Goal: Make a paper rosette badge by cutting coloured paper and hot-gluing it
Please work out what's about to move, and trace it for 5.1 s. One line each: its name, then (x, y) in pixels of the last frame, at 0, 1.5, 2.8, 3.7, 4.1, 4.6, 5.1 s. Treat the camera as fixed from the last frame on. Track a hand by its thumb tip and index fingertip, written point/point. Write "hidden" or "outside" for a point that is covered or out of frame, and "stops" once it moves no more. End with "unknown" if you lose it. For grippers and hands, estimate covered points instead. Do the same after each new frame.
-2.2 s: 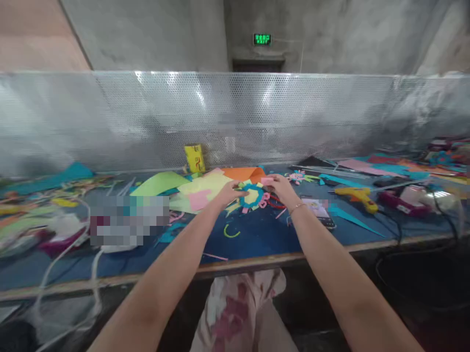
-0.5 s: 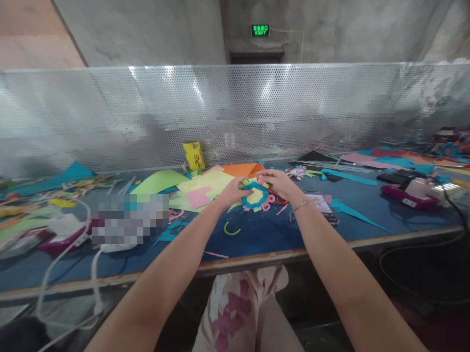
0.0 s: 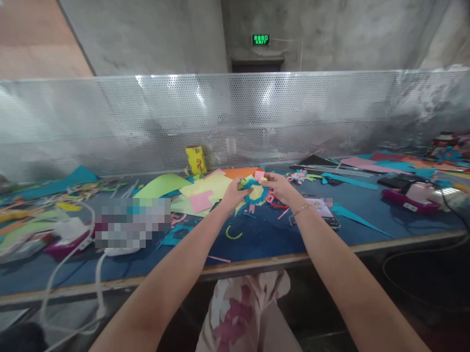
blue and yellow paper rosette: (256, 192) (254, 195) (252, 188) (255, 200) (255, 208) stops
yellow paper sheet with round hole: (210, 185) (210, 185) (210, 185) (220, 189) (219, 188) (216, 186) (216, 185)
left hand: (254, 190)/(249, 185) (255, 190)/(253, 183) (249, 185)/(246, 184) (210, 169)/(209, 171) (224, 192)/(223, 191) (230, 203)/(233, 194) (238, 205)/(232, 195)
right hand: (258, 184)/(257, 178) (263, 176)/(260, 178) (255, 186)/(257, 180) (262, 198)/(260, 191) (259, 202)/(261, 200) (275, 198)/(278, 196) (276, 194)/(278, 199)

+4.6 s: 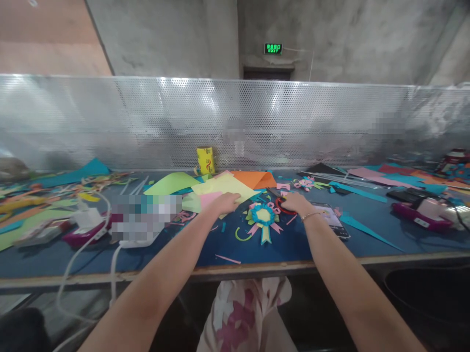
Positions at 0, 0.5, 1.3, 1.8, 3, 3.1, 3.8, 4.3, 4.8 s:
yellow paper sheet with round hole: (226, 187) (227, 187) (221, 185) (218, 184) (219, 184) (219, 184) (215, 185) (224, 186) (221, 187)
scissors with red and yellow handles: (283, 202) (285, 200) (275, 191) (271, 190) (275, 196) (274, 197) (279, 203) (274, 202) (271, 202)
left hand: (238, 205)/(241, 196) (246, 207)/(240, 197) (236, 198)/(235, 193) (231, 190)/(230, 192) (231, 185)/(232, 186) (231, 186)/(233, 185) (235, 190)/(235, 192) (242, 197)/(242, 198) (244, 198)/(246, 195)
right hand: (282, 203)/(286, 202) (283, 200)/(285, 204) (275, 196)/(278, 194) (272, 196)/(279, 188) (276, 181)/(275, 202) (274, 183)/(274, 205) (276, 185)/(273, 214) (273, 186)/(267, 212) (270, 188)/(267, 210)

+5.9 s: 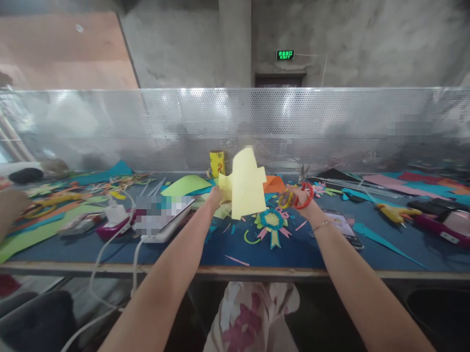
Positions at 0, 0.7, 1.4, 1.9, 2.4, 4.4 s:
yellow paper sheet with round hole: (245, 185) (256, 180) (260, 172) (273, 155) (263, 178) (210, 139)
scissors with red and yellow handles: (300, 194) (306, 190) (314, 190) (310, 191) (308, 189) (276, 196)
right hand: (286, 186)/(288, 190) (301, 177)/(292, 183) (293, 185)/(295, 179) (296, 183)/(301, 175) (292, 180)/(292, 182) (269, 191)/(272, 200)

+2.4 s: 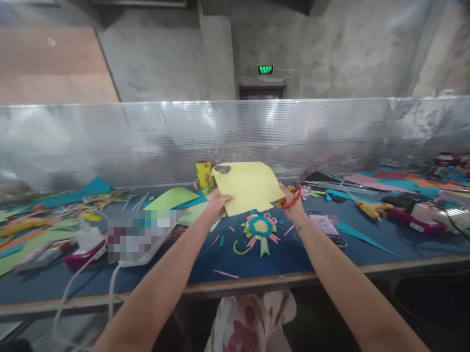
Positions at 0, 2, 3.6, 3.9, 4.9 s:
yellow paper sheet with round hole: (249, 186) (193, 151) (213, 156) (222, 155) (226, 157)
scissors with red and yellow handles: (292, 194) (263, 203) stops
left hand: (234, 199)/(236, 192) (220, 184)/(225, 184) (233, 190)/(241, 195) (237, 193)/(244, 196) (241, 195)/(244, 201)
right hand: (277, 186)/(278, 187) (256, 199)/(260, 207) (251, 201)/(259, 213) (255, 196)/(259, 210) (256, 195)/(259, 210)

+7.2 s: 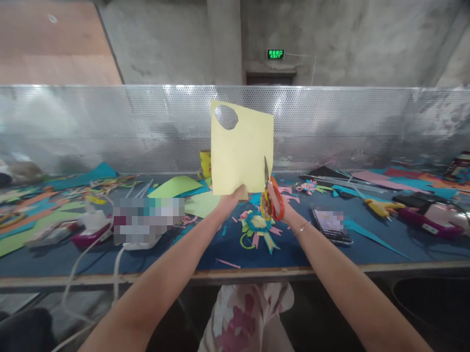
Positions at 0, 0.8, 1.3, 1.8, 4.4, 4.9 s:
yellow paper sheet with round hole: hidden (237, 129) (227, 140) (238, 149) (250, 150) (252, 150)
scissors with red and yellow handles: (271, 193) (283, 196) (279, 192) (272, 191) hidden hidden
right hand: (269, 183)/(266, 201) (275, 199)/(281, 204) (277, 183)/(274, 201) (272, 182)/(267, 199) unknown

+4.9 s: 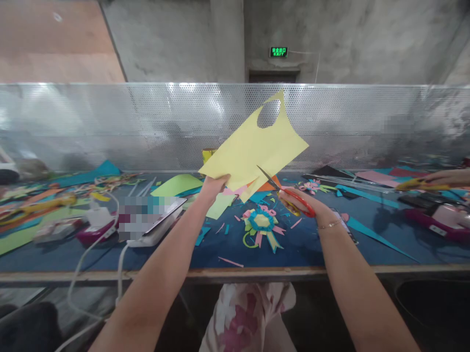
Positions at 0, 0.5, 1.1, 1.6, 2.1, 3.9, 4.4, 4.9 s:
yellow paper sheet with round hole: (256, 149) (251, 149) (253, 147) (254, 146) (257, 148) (246, 202) (232, 198) (226, 197)
small yellow paper strip: hidden hidden hidden hidden hidden (271, 205) (272, 207) (265, 195)
left hand: (231, 177)/(225, 176) (230, 178)/(224, 178) (231, 178)/(224, 178) (232, 178)/(225, 178) (233, 179)/(226, 178) (257, 208)/(260, 200) (242, 205)/(242, 199) (265, 204)/(270, 199)

